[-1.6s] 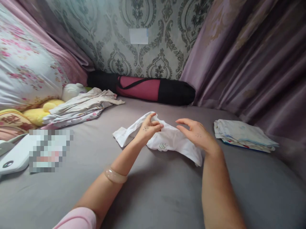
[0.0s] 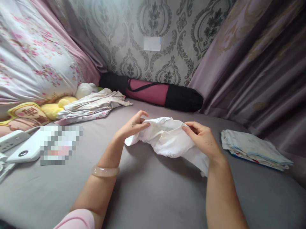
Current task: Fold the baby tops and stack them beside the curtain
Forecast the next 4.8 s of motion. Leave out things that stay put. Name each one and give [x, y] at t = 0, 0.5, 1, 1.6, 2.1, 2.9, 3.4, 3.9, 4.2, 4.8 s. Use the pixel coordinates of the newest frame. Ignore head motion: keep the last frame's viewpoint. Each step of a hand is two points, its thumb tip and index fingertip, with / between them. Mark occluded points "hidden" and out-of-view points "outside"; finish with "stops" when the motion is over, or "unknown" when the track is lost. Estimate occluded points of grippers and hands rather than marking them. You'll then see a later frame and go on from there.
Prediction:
white baby top with bear print: [167, 138] [167, 143] [167, 143] [169, 142] [175, 125] [184, 127] [181, 143] [180, 129] [177, 131] [179, 126]
left hand: [150, 125]/[150, 118] [149, 129]/[150, 127] [155, 132]/[157, 130] [155, 124]/[152, 124] [164, 80]/[157, 85] [171, 90]/[160, 95] [168, 86]/[159, 89] [171, 91]/[160, 92] [165, 91]/[157, 92] [165, 86]/[162, 90]
right hand: [183, 127]/[182, 127] [182, 131]/[179, 131] [182, 132]/[180, 132] [185, 132]/[183, 132] [231, 100]/[215, 101] [228, 97]/[219, 102] [220, 105]/[215, 107] [218, 102]/[211, 106] [218, 106]/[208, 107] [218, 103]/[207, 105]

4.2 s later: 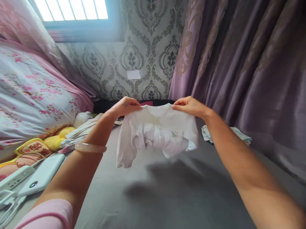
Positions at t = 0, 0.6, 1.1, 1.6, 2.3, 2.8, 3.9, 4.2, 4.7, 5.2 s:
white baby top with bear print: [158, 130] [160, 126] [157, 126] [158, 131] [159, 128] [158, 181] [158, 168] [158, 161] stops
left hand: [145, 108]/[142, 109] [145, 105]/[144, 107] [147, 103]/[145, 105] [146, 101]/[143, 104] [135, 107]/[135, 104] unknown
right hand: [173, 110]/[173, 112] [174, 108]/[173, 111] [173, 109]/[172, 110] [172, 100]/[173, 103] [184, 108]/[185, 105] [187, 134]/[188, 138] [166, 138]/[167, 139] [166, 134]/[167, 135] [164, 132]/[164, 133] [164, 131]/[165, 132]

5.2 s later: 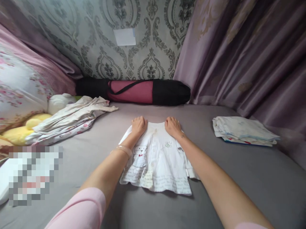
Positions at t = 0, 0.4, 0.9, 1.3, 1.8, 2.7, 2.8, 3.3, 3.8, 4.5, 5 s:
left hand: [146, 121]/[144, 121] [147, 120]/[144, 119] [170, 131]/[173, 131] [173, 131]/[175, 129] [179, 135]/[176, 130] [179, 135]/[177, 129] [180, 136]/[177, 129] [180, 136]/[176, 128] [180, 136]/[176, 128] [180, 136]/[175, 128] [125, 133]/[125, 131]
right hand: [167, 122]/[167, 122] [176, 119]/[174, 121] [195, 165]/[204, 166] [212, 149]/[206, 146] [220, 150]/[213, 149] [216, 140]/[215, 140] [215, 141]/[215, 141] [207, 139]/[203, 135] [191, 141]/[193, 135] [204, 141]/[205, 136] [204, 141]/[205, 136]

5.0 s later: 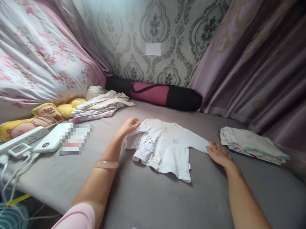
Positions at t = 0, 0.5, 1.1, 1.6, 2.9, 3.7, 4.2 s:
left hand: [141, 123]/[140, 122] [134, 128]/[135, 130] [140, 130]/[142, 131] [149, 130]/[145, 134] [116, 117]/[116, 121] [112, 120]/[112, 122] [120, 118]/[119, 117]
right hand: [209, 146]/[210, 142] [167, 128]/[164, 125] [149, 125]/[151, 121] [150, 129]/[151, 121] [147, 125]/[149, 120] [145, 125]/[147, 120] [159, 121]/[162, 118]

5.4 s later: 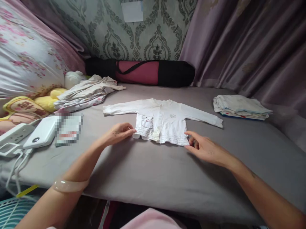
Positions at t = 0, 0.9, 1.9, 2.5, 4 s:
left hand: [135, 130]/[133, 132] [132, 131]/[131, 128] [125, 136]/[130, 135] [154, 139]/[153, 140] [133, 129]/[130, 136]
right hand: [187, 144]/[184, 134] [191, 141]/[187, 131] [197, 144]/[195, 149] [164, 140]/[163, 142] [133, 113]/[133, 111]

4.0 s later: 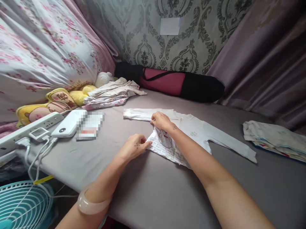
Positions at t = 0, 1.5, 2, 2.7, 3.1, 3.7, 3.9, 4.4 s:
left hand: [151, 142]/[146, 148] [139, 143]/[135, 151] [139, 135]/[139, 134] [169, 167]/[176, 163] [169, 165]/[174, 161] [169, 165]/[176, 159] [172, 171]/[182, 163] [172, 173]/[179, 162]
right hand: [152, 122]/[152, 120] [140, 137]/[148, 127] [141, 134]/[145, 126] [187, 146]/[182, 133] [188, 163]/[181, 145] [192, 174]/[178, 165] [187, 156]/[180, 144] [202, 170]/[192, 154]

